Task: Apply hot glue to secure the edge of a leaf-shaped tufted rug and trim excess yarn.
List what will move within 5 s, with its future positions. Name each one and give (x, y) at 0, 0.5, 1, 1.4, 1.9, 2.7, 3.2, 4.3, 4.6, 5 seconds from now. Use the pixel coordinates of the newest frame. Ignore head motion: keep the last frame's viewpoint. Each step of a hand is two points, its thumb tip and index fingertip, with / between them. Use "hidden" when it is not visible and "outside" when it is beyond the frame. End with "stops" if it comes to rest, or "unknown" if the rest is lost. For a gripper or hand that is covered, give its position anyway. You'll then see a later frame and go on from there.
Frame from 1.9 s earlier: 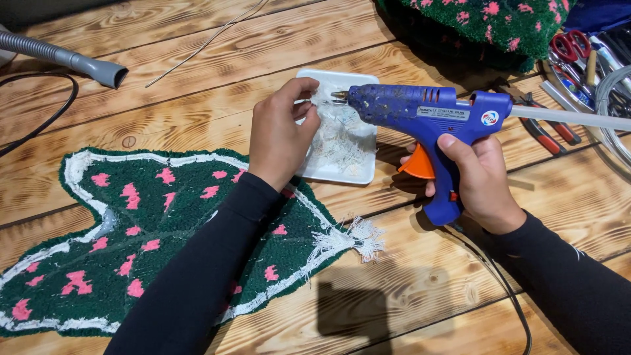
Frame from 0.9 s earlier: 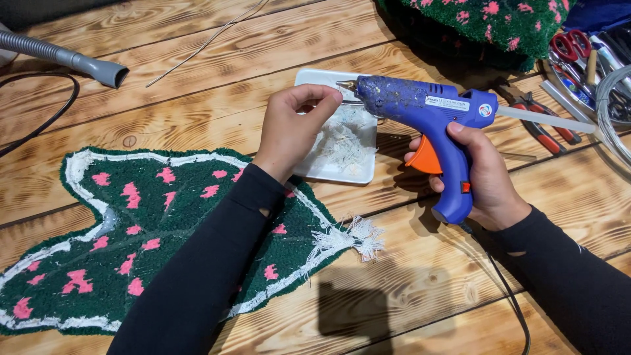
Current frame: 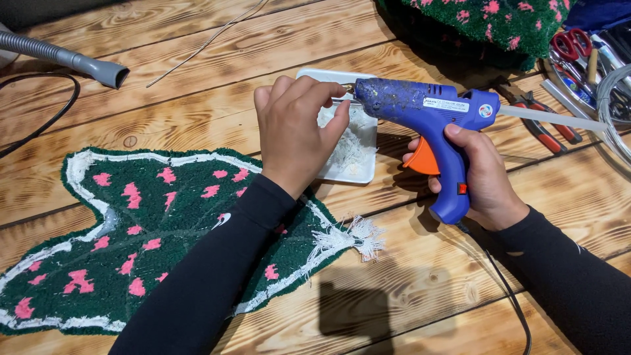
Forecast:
left hand: (346, 103)/(341, 97) (351, 104)/(345, 104) (342, 99)/(339, 100) (349, 99)/(343, 98) (344, 98)/(341, 96) (336, 101)/(331, 104) (340, 102)/(333, 96) (322, 107)/(330, 108) (326, 115)/(330, 111) (329, 107)/(324, 119)

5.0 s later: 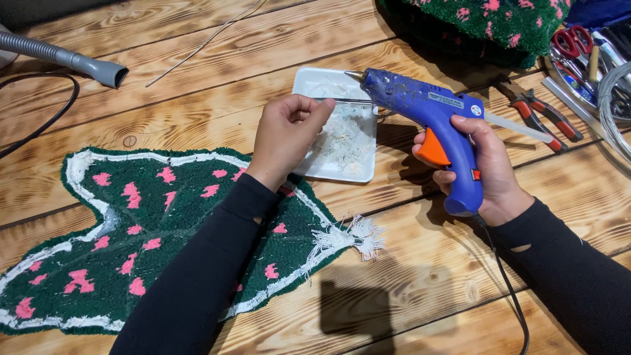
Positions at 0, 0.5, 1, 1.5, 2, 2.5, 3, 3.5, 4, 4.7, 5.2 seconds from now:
left hand: (330, 106)/(324, 117) (322, 96)/(333, 110) (335, 114)/(319, 108) (324, 104)/(329, 98) (325, 106)/(327, 99) (329, 118)/(319, 104) (298, 97)/(301, 87) (295, 96)/(298, 91) (316, 111)/(299, 102) (319, 111)/(312, 97) (319, 111)/(311, 117)

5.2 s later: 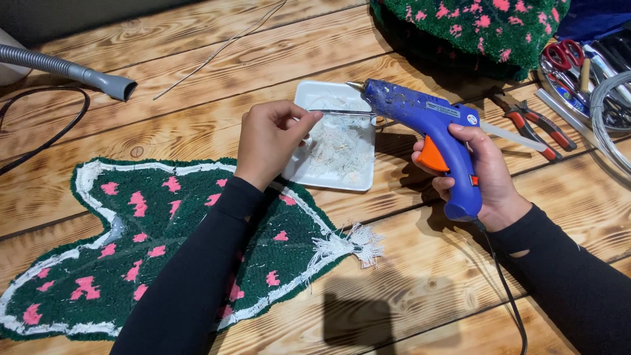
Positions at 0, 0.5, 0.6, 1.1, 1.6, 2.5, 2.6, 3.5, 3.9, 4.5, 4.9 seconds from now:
blue hot glue gun: (433, 120) (432, 123) (432, 125) (451, 131) (460, 145) (466, 139) (466, 141) (456, 144) (450, 148) (442, 152) (440, 152)
left hand: (318, 117)/(310, 124) (304, 122)/(296, 134) (301, 129)/(299, 124) (303, 135)/(298, 140) (333, 161)/(331, 153) (351, 144)/(345, 145) (342, 138)/(337, 138) (332, 125)/(332, 124) (323, 127)/(328, 115) (334, 130)/(338, 113) (338, 129)/(338, 105)
right hand: (456, 124)/(422, 131) (456, 126)/(421, 135) (456, 128)/(421, 134) (473, 138)/(439, 140) (481, 156)/(448, 160) (490, 150)/(453, 152) (489, 151)/(453, 152) (478, 156)/(443, 162) (471, 160)/(437, 169) (462, 163)/(430, 170) (459, 165)/(428, 170)

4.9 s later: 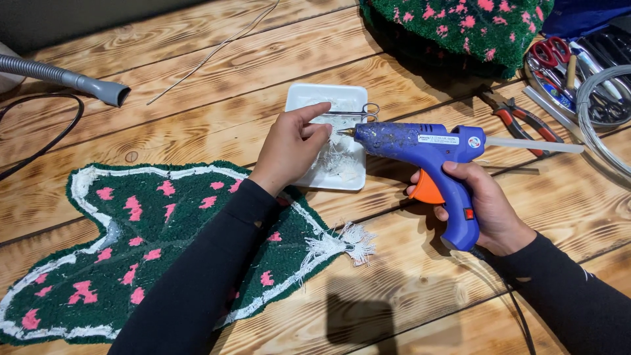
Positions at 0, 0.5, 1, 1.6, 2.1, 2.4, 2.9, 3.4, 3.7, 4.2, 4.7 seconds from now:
blue hot glue gun: (430, 150) (430, 151) (431, 151) (437, 148) (436, 149) (437, 147) (437, 148) (434, 153) (451, 155) (480, 167) (466, 176)
left hand: (329, 130)/(329, 106) (331, 128)/(327, 106) (328, 125)/(323, 102) (317, 118)/(312, 107) (345, 145)/(338, 134) (325, 139)/(320, 136) (315, 129)/(311, 131) (298, 142)/(292, 149) (283, 152)/(278, 156) (265, 182)/(262, 178) (276, 189)/(268, 198)
right hand: (448, 162)/(418, 168) (445, 166)/(420, 168) (439, 168)/(420, 167) (451, 163)/(424, 163) (452, 161)/(423, 163) (454, 159)/(425, 161) (454, 161)/(424, 168) (457, 159)/(425, 157) (481, 161)/(469, 172) (501, 174)/(494, 206) (419, 161)/(433, 160)

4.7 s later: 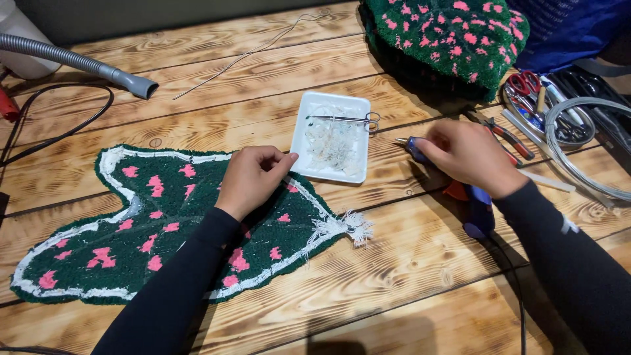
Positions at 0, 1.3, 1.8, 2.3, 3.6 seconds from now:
slim steel scissors: (350, 119) (381, 144) (371, 187) (370, 177) (383, 239)
left hand: (294, 158)/(284, 168) (310, 211)/(308, 205) (298, 227)/(301, 211) (330, 234)/(321, 207) (346, 206)/(335, 207)
right hand: (420, 144)/(431, 145) (394, 179)/(418, 164) (390, 224)/(397, 203) (383, 218)/(400, 203) (411, 266)/(424, 259)

